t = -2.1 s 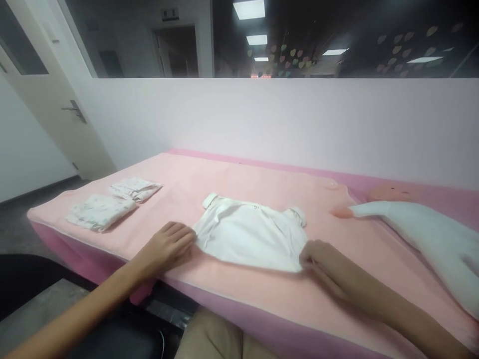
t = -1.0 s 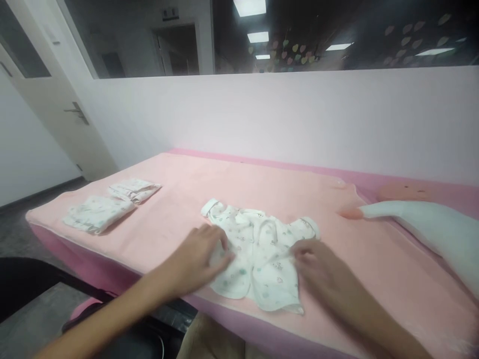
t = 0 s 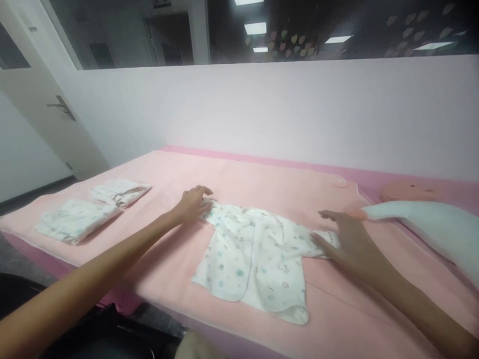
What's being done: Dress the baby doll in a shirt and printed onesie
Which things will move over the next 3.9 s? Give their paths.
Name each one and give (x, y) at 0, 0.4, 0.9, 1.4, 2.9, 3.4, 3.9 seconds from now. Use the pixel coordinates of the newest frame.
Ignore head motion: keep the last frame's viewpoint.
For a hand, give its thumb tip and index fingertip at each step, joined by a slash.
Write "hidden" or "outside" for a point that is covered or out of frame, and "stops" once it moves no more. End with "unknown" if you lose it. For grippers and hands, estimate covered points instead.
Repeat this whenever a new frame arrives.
white printed baby shirt: (256, 258) (254, 259) (253, 257) (254, 249) (256, 256) (241, 257) (239, 260)
left hand: (215, 202)/(212, 197) (239, 217)/(246, 217) (243, 218)/(255, 212) (238, 268)/(251, 235) (233, 213)/(230, 196) (210, 204)/(200, 208) (250, 197)/(250, 208)
right hand: (314, 234)/(320, 215) (278, 226)/(276, 228) (277, 237)/(268, 228) (272, 326)/(251, 288) (330, 219)/(329, 216) (240, 211)/(247, 204) unknown

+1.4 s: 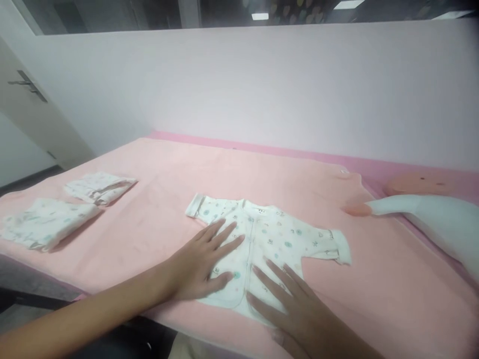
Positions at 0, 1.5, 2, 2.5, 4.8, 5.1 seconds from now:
white printed baby shirt: (251, 254) (252, 260) (236, 260) (234, 275) (244, 267) (246, 262)
left hand: (233, 276)/(248, 239) (227, 212)/(224, 193) (202, 201)/(191, 205) (247, 201)/(246, 210) unknown
right hand: (269, 338)/(247, 300) (336, 222)/(335, 216) (235, 210)/(243, 202) unknown

